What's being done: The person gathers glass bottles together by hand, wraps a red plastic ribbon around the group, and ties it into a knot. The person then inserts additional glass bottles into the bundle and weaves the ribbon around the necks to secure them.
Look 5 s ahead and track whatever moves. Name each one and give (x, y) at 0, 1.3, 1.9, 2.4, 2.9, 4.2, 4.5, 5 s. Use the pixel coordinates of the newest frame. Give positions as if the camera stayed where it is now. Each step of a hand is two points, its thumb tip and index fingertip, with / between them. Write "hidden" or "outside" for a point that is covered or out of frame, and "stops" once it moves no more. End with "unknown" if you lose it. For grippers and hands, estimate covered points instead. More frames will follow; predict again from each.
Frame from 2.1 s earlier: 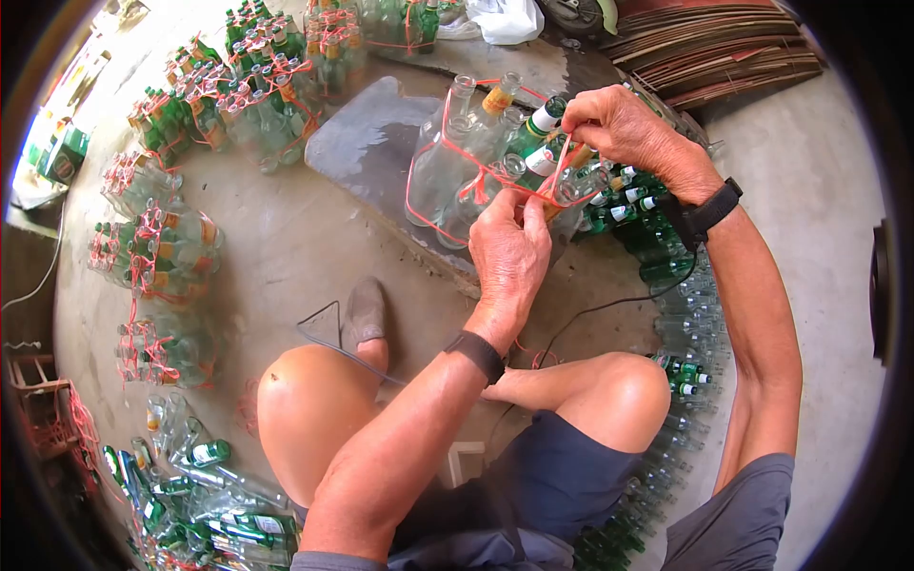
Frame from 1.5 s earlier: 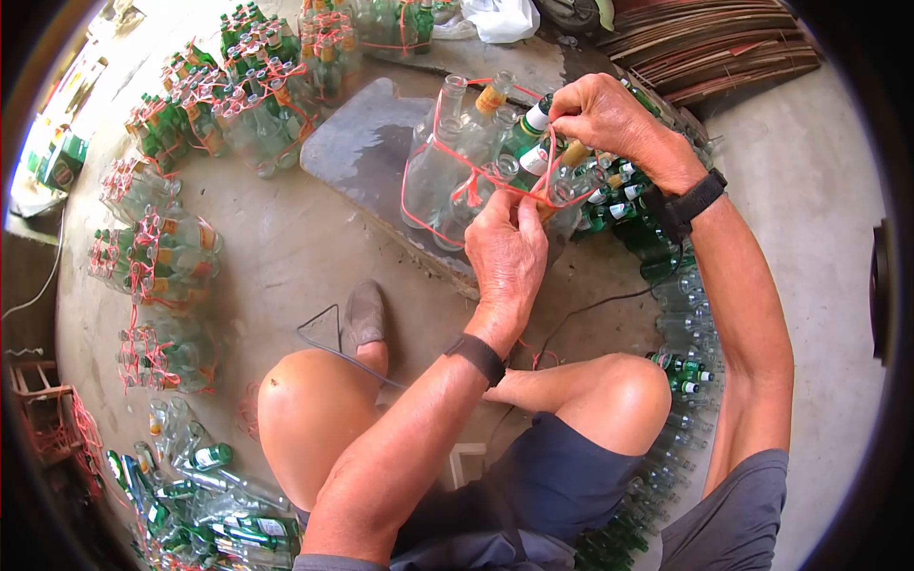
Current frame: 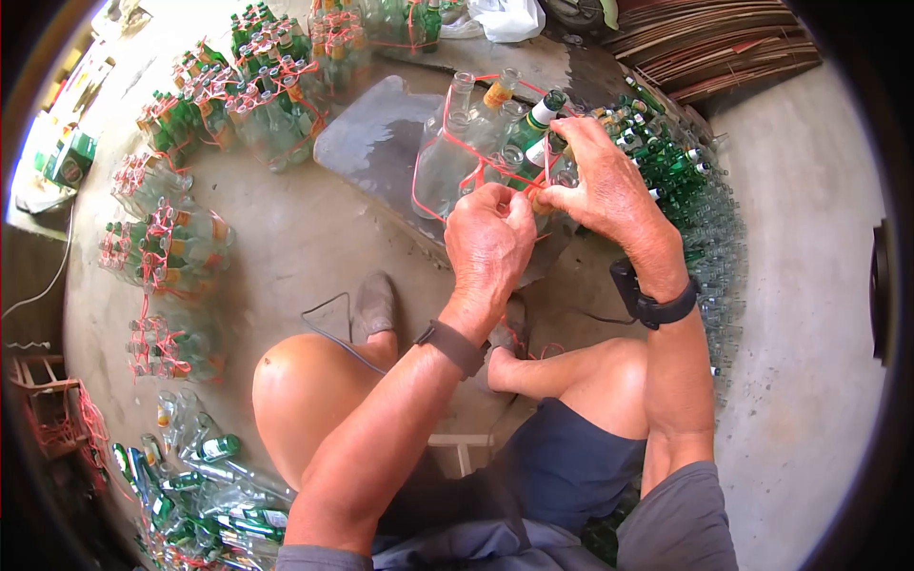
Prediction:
bundle of glass bottles: (493, 154) (512, 169) (511, 174) (511, 171) (506, 173) (502, 172) (505, 170) (494, 170)
red plastic ribbon: (531, 186) (535, 172) (517, 166) (506, 165) (500, 166) (506, 168) (506, 166) (492, 164)
left hand: (519, 198)/(514, 205) (515, 157)/(501, 166) (515, 125)/(509, 121) (496, 131)/(488, 123) (470, 143)/(469, 139) (480, 152)/(471, 145) (470, 149)/(472, 155) (475, 157)/(466, 158)
right hand: (546, 191)/(554, 121) (554, 174)/(556, 130) (557, 180)/(556, 143) (560, 177)/(556, 139) (553, 185)/(557, 134) (531, 153)/(545, 125) (526, 155)/(544, 128) (519, 166)/(538, 138)

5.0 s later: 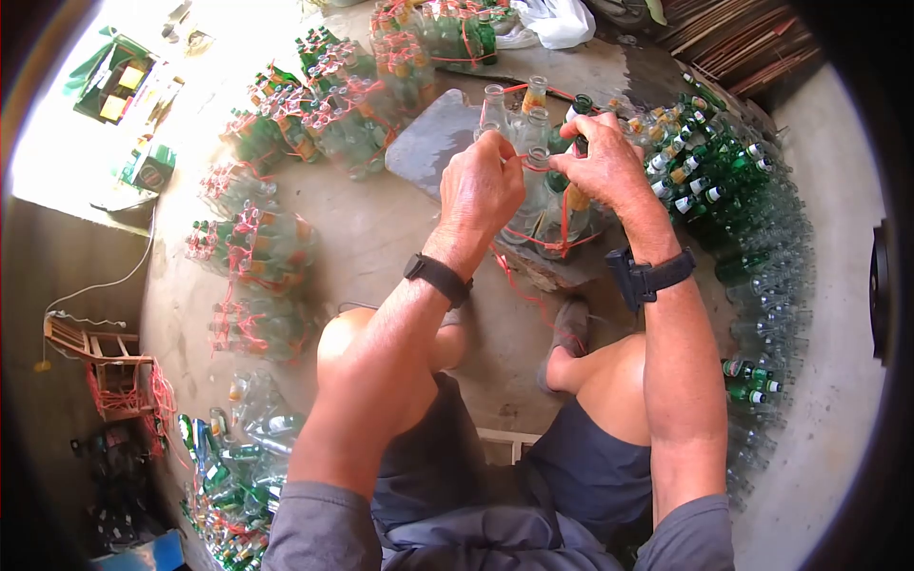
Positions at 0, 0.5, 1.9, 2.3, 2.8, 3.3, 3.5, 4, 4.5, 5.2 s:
bundle of glass bottles: (540, 171) (537, 169) (535, 172) (535, 169) (520, 161) stops
red plastic ribbon: (528, 164) (530, 166) (526, 167) (526, 164) (514, 157) (511, 154) (512, 155) (513, 151) (517, 148) (525, 145)
left hand: (511, 159)/(506, 161) (514, 167)/(513, 172) (520, 169)/(522, 173) (516, 164)/(518, 168) (513, 154)/(505, 168) (509, 154)/(506, 183) (508, 155)/(506, 184) (511, 154)/(505, 176) (509, 150)/(510, 177) (515, 154)/(521, 163)
right hand: (555, 165)/(572, 138) (537, 180)/(564, 153) (540, 176)/(565, 151) (551, 172)/(570, 146) (525, 145)/(516, 150) (525, 148)/(512, 159) (527, 150)/(520, 165) (536, 149)/(532, 141) (544, 120)/(541, 116) (540, 111)/(554, 108)

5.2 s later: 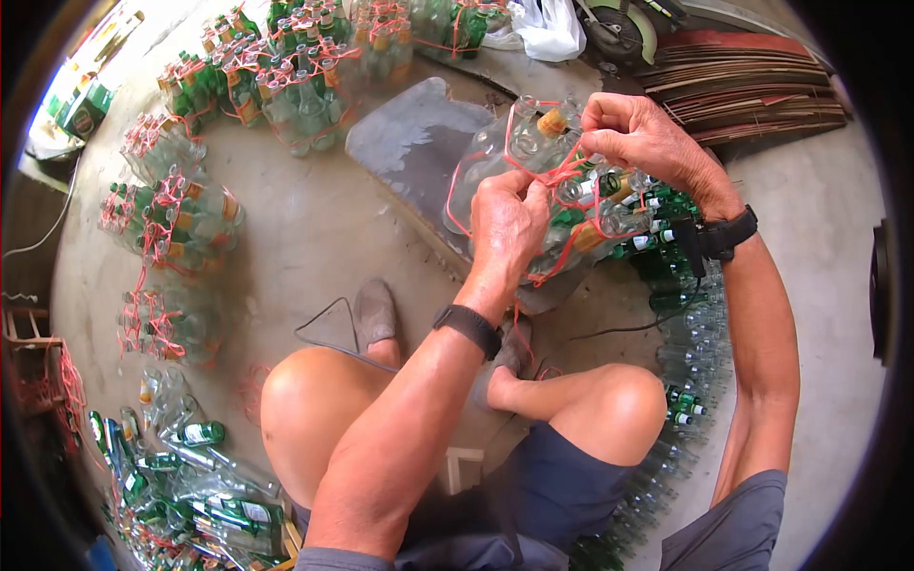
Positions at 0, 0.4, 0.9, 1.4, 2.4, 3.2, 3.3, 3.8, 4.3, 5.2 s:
red plastic ribbon: (554, 176) (554, 175) (551, 178) (547, 177) (548, 180) (543, 178) (545, 178) (554, 176) (541, 169) (522, 167)
left hand: (539, 182)/(536, 189) (540, 181)/(544, 186) (534, 183)/(532, 187) (524, 188)/(521, 196) (535, 179)/(524, 189) (517, 178)/(510, 178) (517, 179)/(507, 180) (538, 156)/(525, 161) (537, 128)/(532, 128) (506, 130)/(501, 123)
right hand: (588, 147)/(601, 148) (574, 126)/(579, 126) (568, 136)/(562, 139) (579, 134)/(573, 134) (552, 189)/(583, 141) (560, 188)/(581, 144) (561, 187)/(584, 140) (555, 196)/(579, 137) (570, 184)/(579, 147) (571, 185)/(577, 153)

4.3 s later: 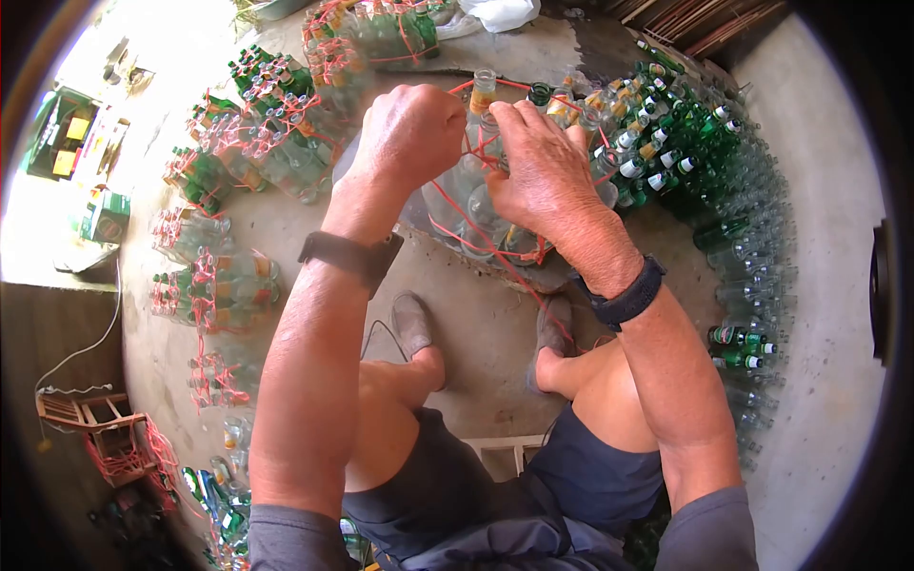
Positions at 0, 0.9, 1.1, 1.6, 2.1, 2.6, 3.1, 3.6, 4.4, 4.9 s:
bundle of glass bottles: (486, 171) (481, 171) (478, 173) (485, 172) (518, 174) (522, 176) (524, 179) (519, 181) (500, 189) (489, 184)
red plastic ribbon: (476, 153) (466, 156) (460, 157) (468, 160) (520, 162) (523, 164) (516, 173) (497, 190) (490, 186) (481, 176)
left hand: (452, 117)/(452, 118) (433, 129)/(431, 123) (426, 135)/(426, 131) (427, 143)/(424, 139) (487, 182)/(482, 187) (491, 186)/(487, 186) (488, 198)/(485, 194) (490, 198)/(486, 207) (483, 193)/(480, 208) (479, 183)/(473, 198)
right hand: (505, 156)/(500, 117) (507, 157)/(500, 123) (508, 158)/(501, 123) (510, 168)/(519, 157) (563, 166)/(554, 155) (563, 166)/(555, 154) (564, 164)/(556, 152) (563, 162)/(554, 153) (519, 154)/(504, 150) (506, 166)/(481, 180)

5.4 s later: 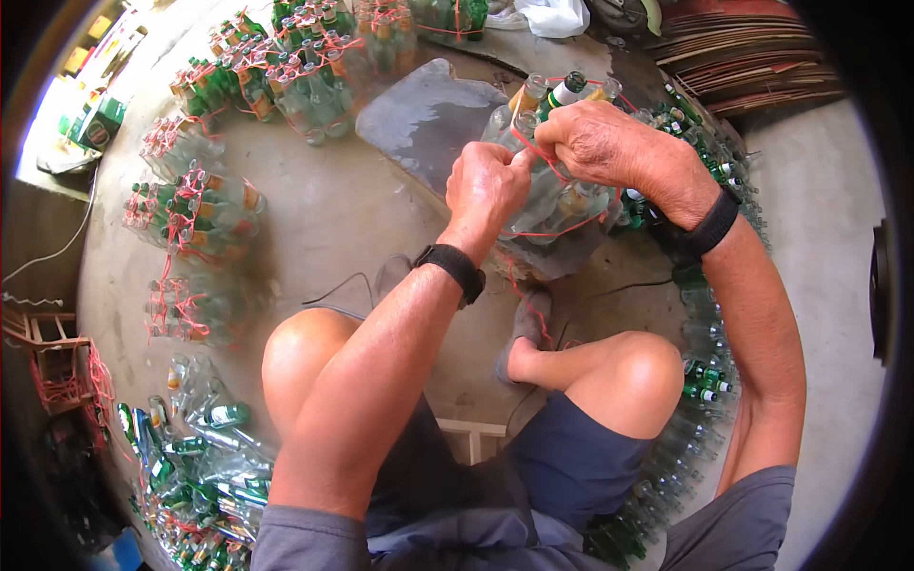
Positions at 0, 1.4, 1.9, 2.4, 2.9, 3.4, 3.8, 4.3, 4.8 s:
bundle of glass bottles: (550, 164) (550, 164) (550, 164) (550, 164) (550, 164) (550, 164) (550, 164) (566, 156) (568, 161)
red plastic ribbon: (534, 151) (552, 156) (558, 151) (564, 141) (565, 139) (563, 141) (562, 141) (554, 152) (555, 153)
left hand: (534, 154)/(513, 186) (545, 151)/(528, 188) (533, 154)/(535, 170) (556, 152)/(554, 173) (561, 145)/(559, 166) (558, 147)/(557, 163) (555, 148)/(556, 163) (546, 160)/(538, 174) (535, 155)/(527, 160)
right hand: (562, 146)/(550, 145) (573, 143)/(583, 131) (596, 131)/(604, 120) (599, 113)/(599, 106) (586, 109)/(587, 108) (581, 110)/(580, 115) (585, 117)/(578, 121) (590, 119)/(589, 109) (557, 170)/(583, 131)

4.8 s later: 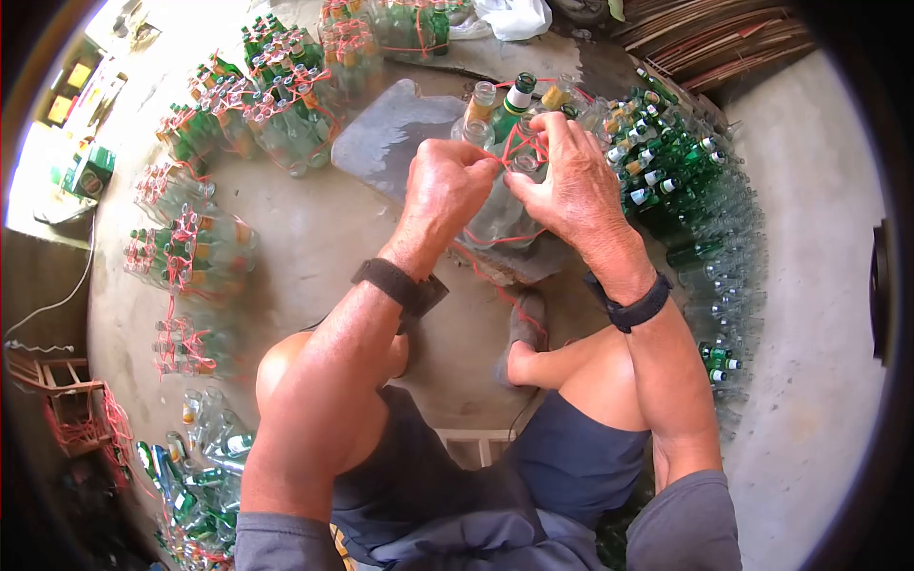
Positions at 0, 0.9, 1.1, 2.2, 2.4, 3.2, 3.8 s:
bundle of glass bottles: (514, 164) (508, 159) (509, 159) (535, 163) (532, 159) (536, 154) (530, 158)
red plastic ribbon: (510, 157) (499, 151) (498, 151) (536, 162) (536, 160) (524, 158) (514, 163)
left hand: (490, 162)/(485, 168) (476, 147)/(483, 129) (477, 141)/(485, 123) (522, 156)/(505, 149) (513, 147)/(503, 143) (502, 133)/(498, 128) (485, 147)/(480, 142)
right hand: (513, 174)/(533, 131) (518, 174)/(534, 150) (518, 174)/(533, 152) (565, 178)/(567, 160) (566, 178)/(563, 158) (569, 178)/(561, 154) (557, 186)/(562, 157)

